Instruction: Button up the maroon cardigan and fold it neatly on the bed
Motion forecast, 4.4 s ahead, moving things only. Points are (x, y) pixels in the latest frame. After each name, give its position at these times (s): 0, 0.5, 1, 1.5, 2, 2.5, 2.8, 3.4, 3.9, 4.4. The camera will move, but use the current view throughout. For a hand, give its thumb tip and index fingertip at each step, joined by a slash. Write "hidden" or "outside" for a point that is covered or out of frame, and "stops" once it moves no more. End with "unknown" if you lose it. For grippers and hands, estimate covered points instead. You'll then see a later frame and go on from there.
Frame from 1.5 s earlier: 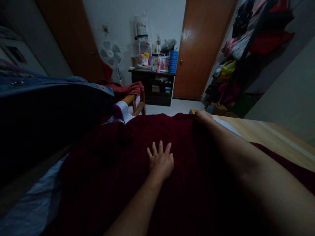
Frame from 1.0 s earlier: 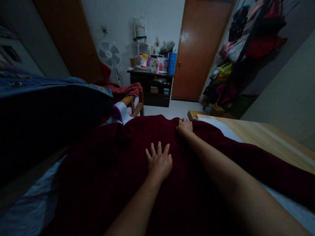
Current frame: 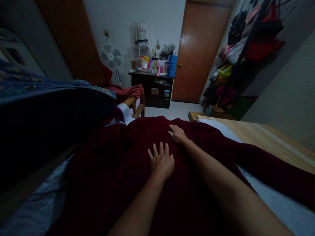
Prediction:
right hand: (169, 131)/(170, 125) (170, 132)/(172, 127) (176, 148)/(178, 140) (178, 169)/(178, 157) (183, 175)/(186, 161) (180, 206)/(181, 182) (184, 219)/(183, 190) outside/(180, 209) outside/(186, 221) outside

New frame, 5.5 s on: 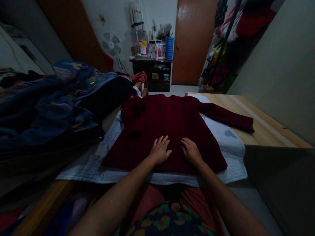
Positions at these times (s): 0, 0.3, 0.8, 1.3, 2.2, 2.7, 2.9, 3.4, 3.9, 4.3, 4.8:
left hand: (170, 151)/(170, 141) (170, 151)/(171, 142) (174, 159)/(172, 147) (173, 161)/(172, 146) (180, 148)/(181, 141) (196, 137)/(195, 128) (198, 139)/(196, 129) (196, 134)/(196, 128) (192, 128)/(191, 122) stops
right hand: (182, 147)/(180, 141) (175, 154)/(176, 144) (177, 156)/(177, 145) (185, 162)/(181, 150) (207, 140)/(205, 135) (206, 129)/(205, 134) (208, 131)/(208, 133) (205, 125)/(204, 127) (204, 122)/(204, 123) (199, 119)/(199, 120) (196, 130)/(194, 125)

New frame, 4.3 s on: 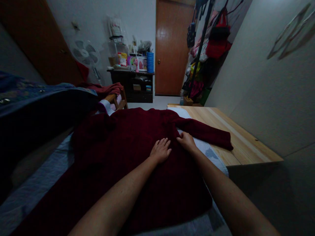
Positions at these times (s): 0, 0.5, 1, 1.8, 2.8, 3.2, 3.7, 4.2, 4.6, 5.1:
right hand: (178, 138)/(179, 139) (174, 154)/(172, 148) (186, 156)/(187, 150) (177, 138)/(181, 138) (177, 127)/(178, 129) (178, 126)/(178, 130) (179, 128)/(178, 129) (211, 140)/(208, 136) (216, 137)/(213, 137) (193, 129)/(188, 127)

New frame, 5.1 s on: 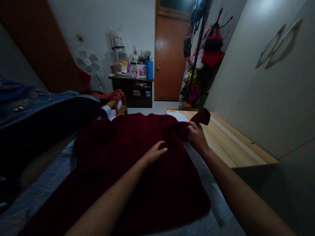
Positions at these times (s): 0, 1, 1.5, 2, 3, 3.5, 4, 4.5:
maroon cardigan: (141, 161) (138, 162) (133, 165) (130, 162) stops
left hand: (167, 149)/(166, 142) (166, 133)/(168, 132) (130, 121)/(133, 117) (100, 137)/(102, 132) (119, 160)/(122, 155) (94, 140)/(96, 134) (150, 169)/(152, 161) (150, 162)/(156, 152)
right hand: (190, 133)/(185, 131) (185, 165)/(187, 160) (177, 184)/(171, 162) (163, 200)/(156, 176) (161, 204)/(155, 179) (151, 210)/(146, 186) (162, 182)/(160, 169) (157, 194)/(156, 175)

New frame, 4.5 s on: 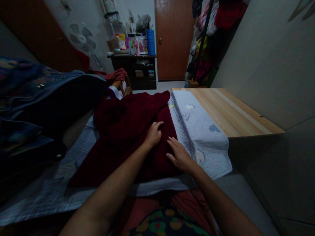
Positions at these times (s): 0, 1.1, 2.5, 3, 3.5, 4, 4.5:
left hand: (160, 132)/(164, 124) (162, 173)/(167, 164) (159, 168)/(165, 155) (165, 169)/(167, 170) (167, 175)/(167, 174) (166, 166)/(165, 150) (163, 162)/(167, 155)
right hand: (168, 154)/(166, 142) (177, 177)/(175, 151) (185, 172)/(178, 158) (186, 167)/(177, 158) (187, 171)/(176, 161) (188, 175)/(184, 165) (188, 174)/(183, 170)

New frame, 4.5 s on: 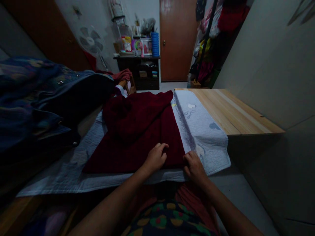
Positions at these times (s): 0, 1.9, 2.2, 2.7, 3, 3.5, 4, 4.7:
maroon cardigan: (145, 129) hidden (145, 128) (144, 127) (143, 126) (142, 126) (141, 123) (140, 123)
right hand: (188, 166)/(184, 163) (160, 133)/(162, 124) (162, 120)/(164, 123) (161, 110)/(163, 105) (161, 112)/(162, 106) (166, 101)/(166, 99) (158, 104)/(158, 102) (162, 104)/(162, 102)

